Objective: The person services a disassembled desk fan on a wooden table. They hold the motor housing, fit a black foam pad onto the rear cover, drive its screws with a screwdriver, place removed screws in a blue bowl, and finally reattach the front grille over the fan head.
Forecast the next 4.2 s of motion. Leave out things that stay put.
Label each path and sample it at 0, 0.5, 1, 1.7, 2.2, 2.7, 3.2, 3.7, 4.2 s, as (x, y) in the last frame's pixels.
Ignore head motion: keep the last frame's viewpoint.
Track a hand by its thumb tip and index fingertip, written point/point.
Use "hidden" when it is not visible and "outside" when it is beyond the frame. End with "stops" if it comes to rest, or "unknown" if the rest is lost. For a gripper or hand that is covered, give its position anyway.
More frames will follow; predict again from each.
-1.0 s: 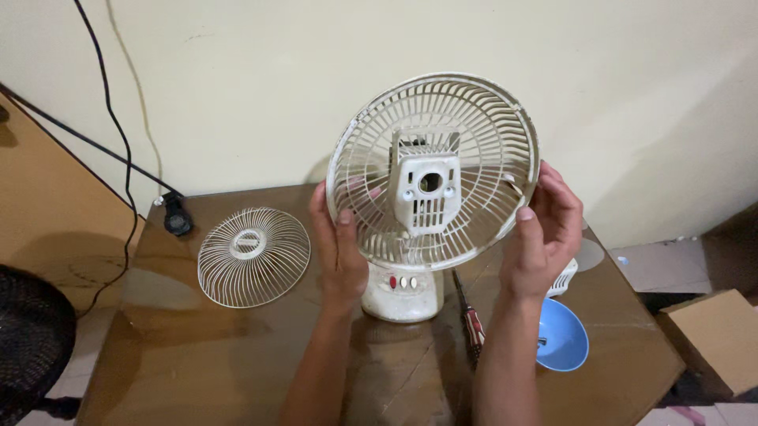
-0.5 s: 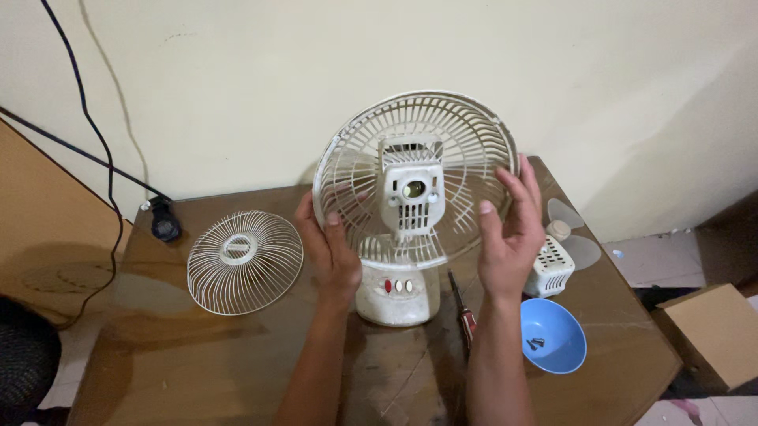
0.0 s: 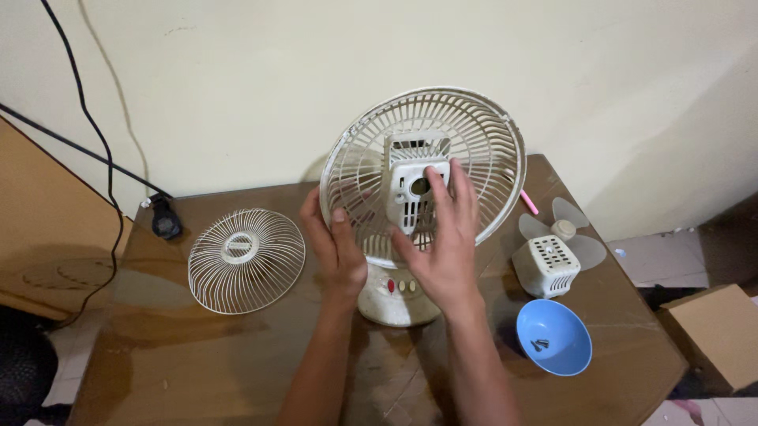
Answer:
white rear fan grille with central mounting plate: (422, 181) (424, 175) (422, 175) (420, 176) (430, 170) (429, 169) (423, 165) stops
left hand: (338, 212)/(322, 187) (328, 204)/(335, 168) (345, 195)/(370, 168) (332, 232)/(372, 174) (358, 223)/(382, 171) (371, 223)/(383, 173) (377, 229)/(377, 170) (361, 204)/(375, 174) (359, 201)/(378, 173)
right hand: (396, 231)/(433, 171) (394, 222)/(431, 158) (395, 221)/(444, 154) (391, 228)/(446, 155) (398, 218)/(457, 146) (401, 222)/(448, 152) (397, 216)/(437, 150) stops

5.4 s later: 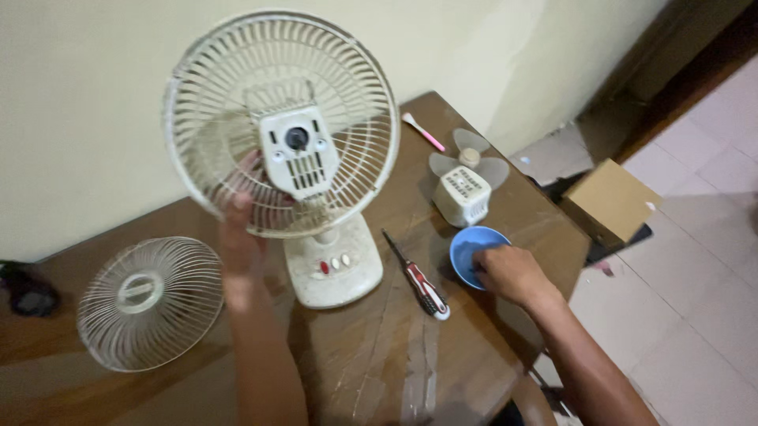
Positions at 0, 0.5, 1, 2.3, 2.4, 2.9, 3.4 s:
white rear fan grille with central mounting plate: (291, 134) (296, 132) (295, 137) (308, 132) stops
small dark screw: hidden hidden (473, 247) hidden hidden (294, 155) (292, 156)
left hand: (243, 198)/(262, 148) (244, 191)/(261, 152) (251, 202)/(262, 155) (268, 203)/(273, 158) (272, 202)/(281, 156) stops
right hand: (482, 275)/(479, 269) (478, 265)/(476, 262) (472, 251)/(469, 242) (300, 167)/(287, 163) (305, 170)/(292, 162) (300, 166)/(296, 152) (311, 174)/(304, 156)

